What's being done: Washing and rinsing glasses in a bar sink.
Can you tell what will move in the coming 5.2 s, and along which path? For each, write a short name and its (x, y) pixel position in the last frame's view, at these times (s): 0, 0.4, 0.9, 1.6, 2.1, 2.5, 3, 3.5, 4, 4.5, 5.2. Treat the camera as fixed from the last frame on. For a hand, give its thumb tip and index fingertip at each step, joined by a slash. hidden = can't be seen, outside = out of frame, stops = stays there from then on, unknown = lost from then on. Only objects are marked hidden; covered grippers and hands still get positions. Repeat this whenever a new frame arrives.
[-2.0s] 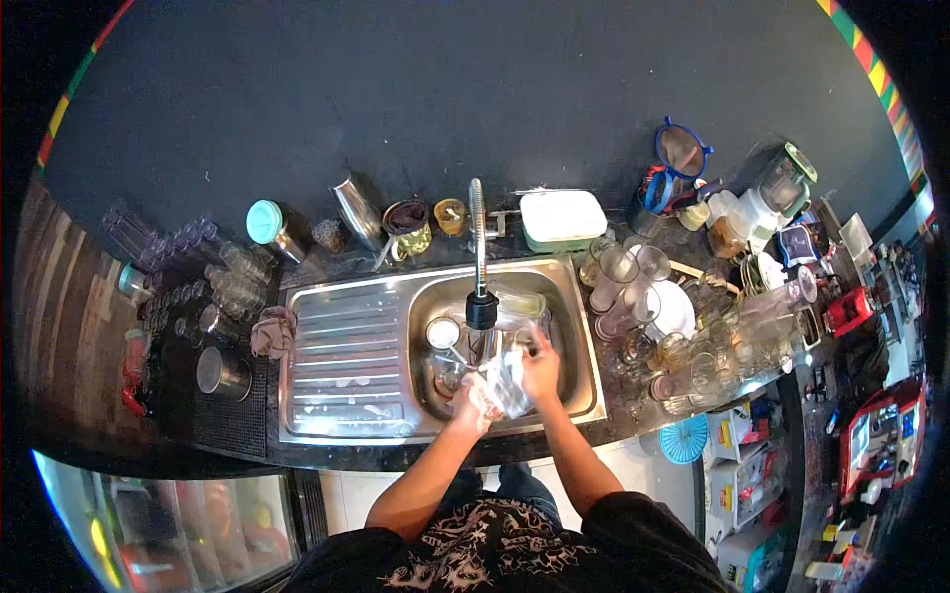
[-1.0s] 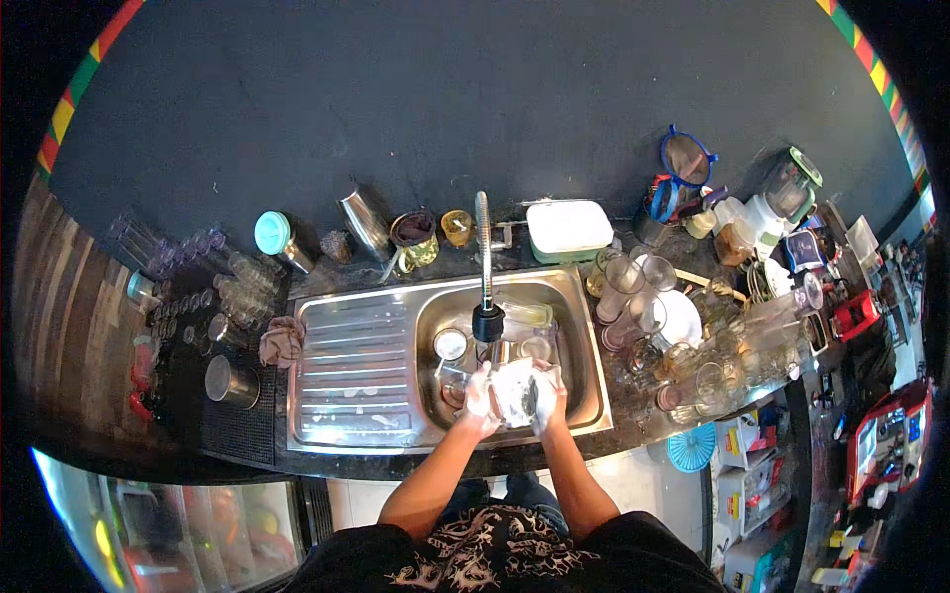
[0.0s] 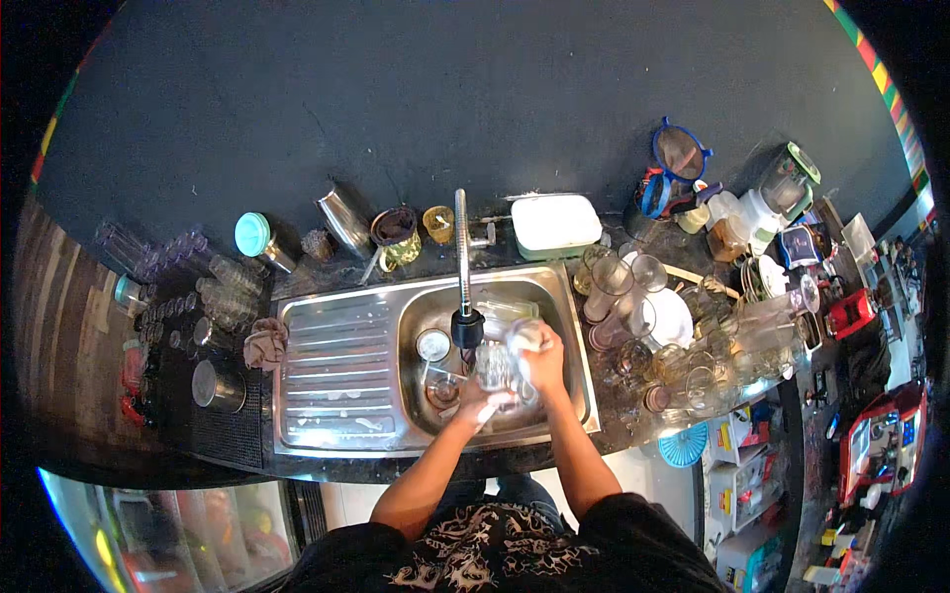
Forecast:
clear glass mug: (500, 371) (493, 386) (486, 385) (493, 382) (487, 386) (487, 386) (487, 385) (500, 405) (492, 384) (491, 374) (491, 382)
soapy sponge: (524, 339) (521, 350) (500, 364) (514, 361) (512, 382) (525, 386) (515, 395) (537, 382) (523, 392) (520, 365) hidden
left hand: (511, 396)/(509, 376) (485, 368)/(498, 365) (484, 352)/(497, 350) (474, 373)/(481, 376) (460, 359)/(476, 358) (465, 364)/(486, 352) (463, 368)/(474, 365) (489, 374)/(500, 377) (457, 353)/(478, 350) (462, 346)/(487, 344) (464, 346)/(487, 347)
right hand: (515, 360)/(519, 336) (517, 361)/(511, 339) (488, 394)/(482, 366) (502, 366)/(502, 349) (487, 406)/(491, 381) (517, 373)/(523, 373) (488, 388)/(507, 372) (524, 402)/(518, 386) (520, 372)/(508, 378) (503, 378)/(509, 359) (494, 418)/(500, 390)

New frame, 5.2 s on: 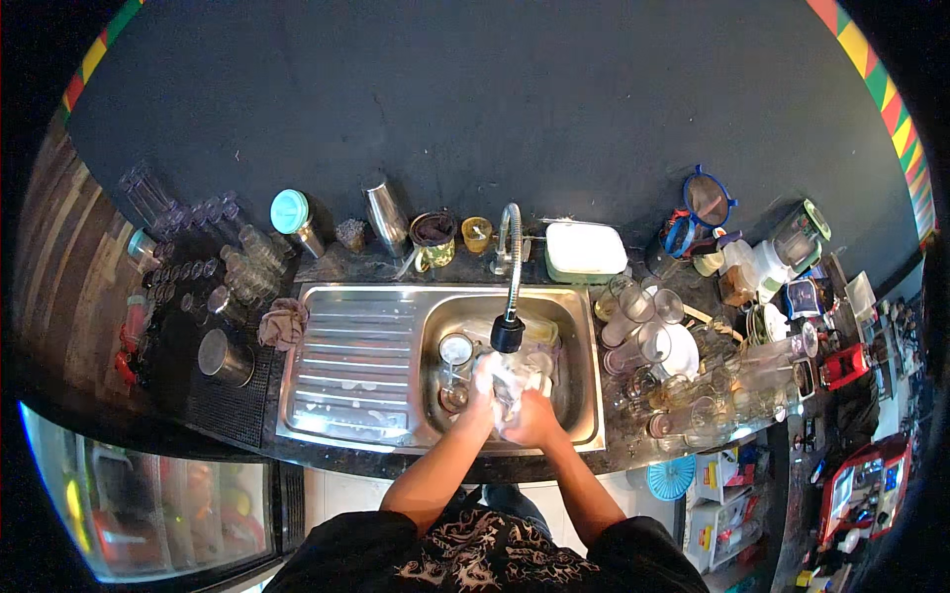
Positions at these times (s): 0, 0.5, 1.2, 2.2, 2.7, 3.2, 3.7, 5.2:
soapy sponge: hidden hidden hidden (543, 396) (539, 405) (535, 413) (532, 421) hidden
left hand: (487, 354)/(508, 357) (493, 361)/(503, 364) (505, 369)/(514, 371) (465, 359)/(490, 360) (472, 363)/(487, 368) (484, 353)/(496, 356) (481, 373)/(494, 369) (515, 376)/(509, 372)
right hand: (507, 426)/(516, 400) (511, 407)/(507, 372) (513, 421)/(508, 392) (524, 398)/(521, 392) (489, 418)/(494, 396) (489, 411)/(490, 386) (513, 414)/(506, 391) (527, 355)/(522, 358)

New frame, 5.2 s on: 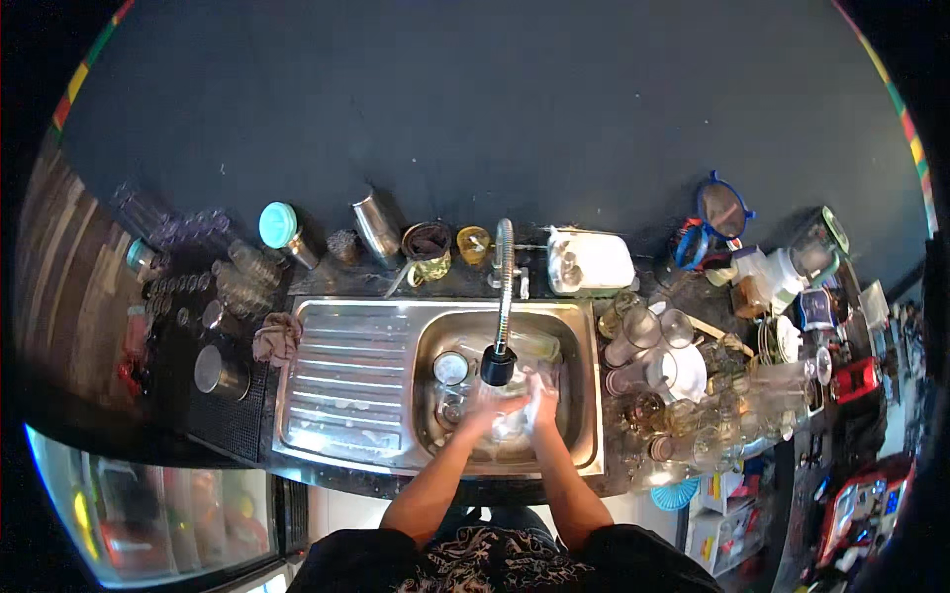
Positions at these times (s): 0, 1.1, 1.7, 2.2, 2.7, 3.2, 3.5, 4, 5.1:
clear glass mug: (508, 417) (512, 409) (484, 391) (508, 396) (495, 396) (483, 406) (498, 398) (457, 391) (490, 398)
left hand: (512, 396)/(506, 391) (530, 384)/(514, 369) (462, 372)/(482, 372) (483, 381)/(493, 381) (450, 375)/(470, 372) (458, 366)/(479, 373) (476, 361)/(511, 372) (449, 368)/(472, 374) (457, 367)/(475, 370)
right hand: (526, 374)/(521, 376) (539, 377)/(529, 389) (510, 370)/(511, 389) (537, 379)/(534, 393) (522, 370)/(518, 378) (512, 379)/(505, 390) (540, 376)/(525, 383) (499, 376)/(476, 381) (518, 375)/(507, 381)

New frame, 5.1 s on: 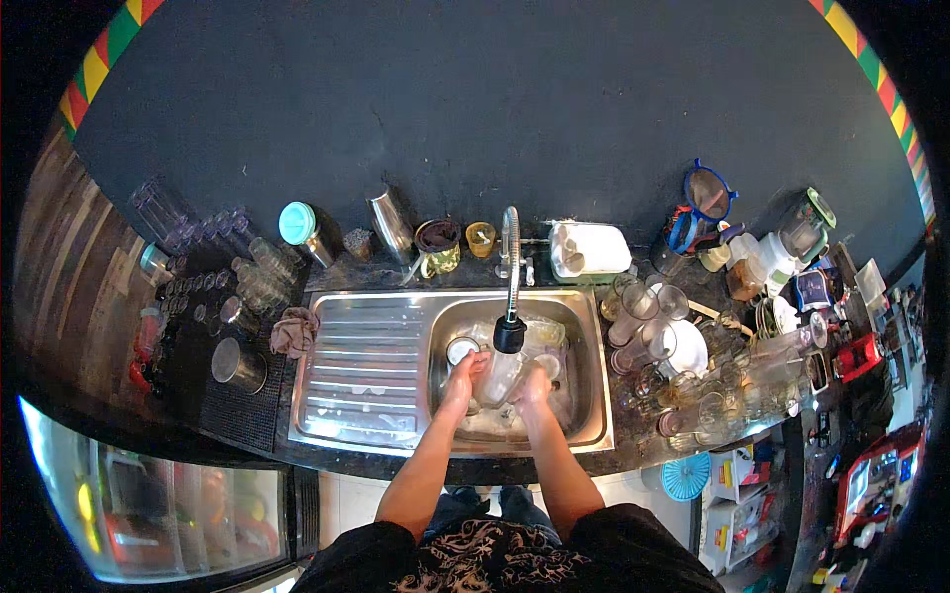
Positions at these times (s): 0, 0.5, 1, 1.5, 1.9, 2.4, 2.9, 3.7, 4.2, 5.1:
clear glass mug: (502, 381) (499, 383) (505, 384) (500, 386) (498, 382) (483, 400) (508, 384) (489, 393) (508, 379) (516, 373)
left hand: (469, 351)/(486, 355) (480, 369)/(495, 368) (467, 379)/(479, 363) (462, 371)/(475, 367) (464, 371)/(478, 365) (474, 370)/(494, 372) (490, 357)/(515, 362) (486, 378)/(484, 367) (510, 396)/(489, 360) (470, 396)/(477, 359)
right hand: (528, 358)/(517, 364) (530, 359)/(512, 362) (533, 355)/(528, 362) (525, 364)/(515, 372) (527, 364)/(517, 375) (497, 363)/(473, 364) (542, 365)/(530, 371) (508, 370)/(493, 371) (535, 371)/(530, 390) (538, 363)/(532, 364)

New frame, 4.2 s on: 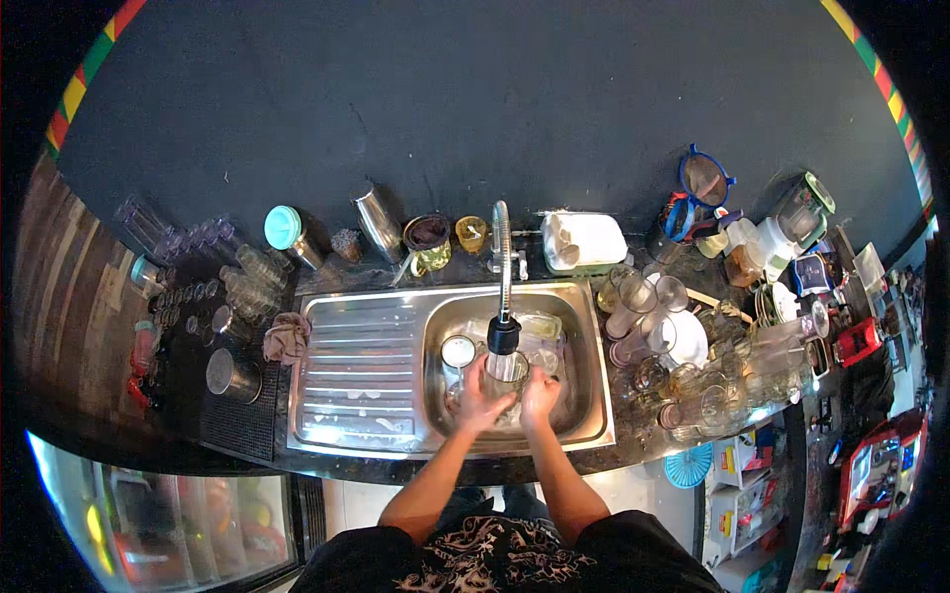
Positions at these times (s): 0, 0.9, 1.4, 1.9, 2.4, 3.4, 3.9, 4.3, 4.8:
clear glass mug: (505, 377) (514, 369) (495, 383) (493, 379) (501, 387) (498, 388) (519, 382) (479, 396) (506, 385)
left hand: (508, 394)/(485, 358) (467, 395)/(472, 357) (463, 388)/(475, 359) (470, 376)/(477, 361) (480, 363)/(509, 370) (482, 368)/(494, 369) (501, 354)/(518, 362) (470, 373)/(485, 374) (477, 367)/(505, 361)
right hand: (532, 368)/(528, 387) (535, 358)/(529, 359) (530, 367)/(518, 368) (517, 365)/(501, 357) (532, 363)/(526, 361) (520, 356)/(510, 372) (546, 356)/(538, 374) (501, 359)/(490, 377) (529, 319)/(519, 326)

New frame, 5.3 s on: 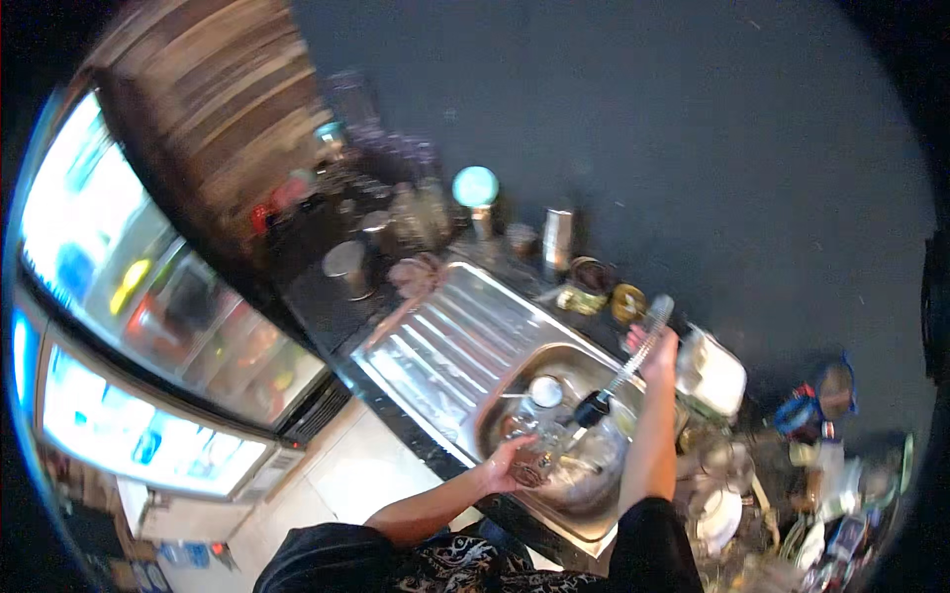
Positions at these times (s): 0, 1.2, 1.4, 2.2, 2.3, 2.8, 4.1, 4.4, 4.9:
clear glass mug: (537, 454) (340, 307) (332, 306) (303, 267) (307, 267) (312, 266) (314, 266) (314, 264) (316, 255)
wide steel pot: (349, 268) (349, 268) (349, 268) (351, 268) (353, 269) (384, 264) (387, 295) (378, 282) (403, 260)
left hand: (532, 435)/(549, 450) (326, 310)/(349, 321) (339, 315)/(320, 302) (314, 277)/(301, 263) (317, 277)/(305, 262) (319, 278)/(310, 260) (321, 279)/(312, 260) (321, 277)/(313, 259) (325, 266)/(312, 250)
right hand: (661, 327)/(647, 328) (587, 479)/(587, 477) (578, 466)/(577, 464) (338, 285)/(361, 264) (341, 283)/(364, 266) (369, 273)/(393, 267) (392, 284)/(410, 282) (384, 277)/(400, 279) (414, 252)/(427, 258)

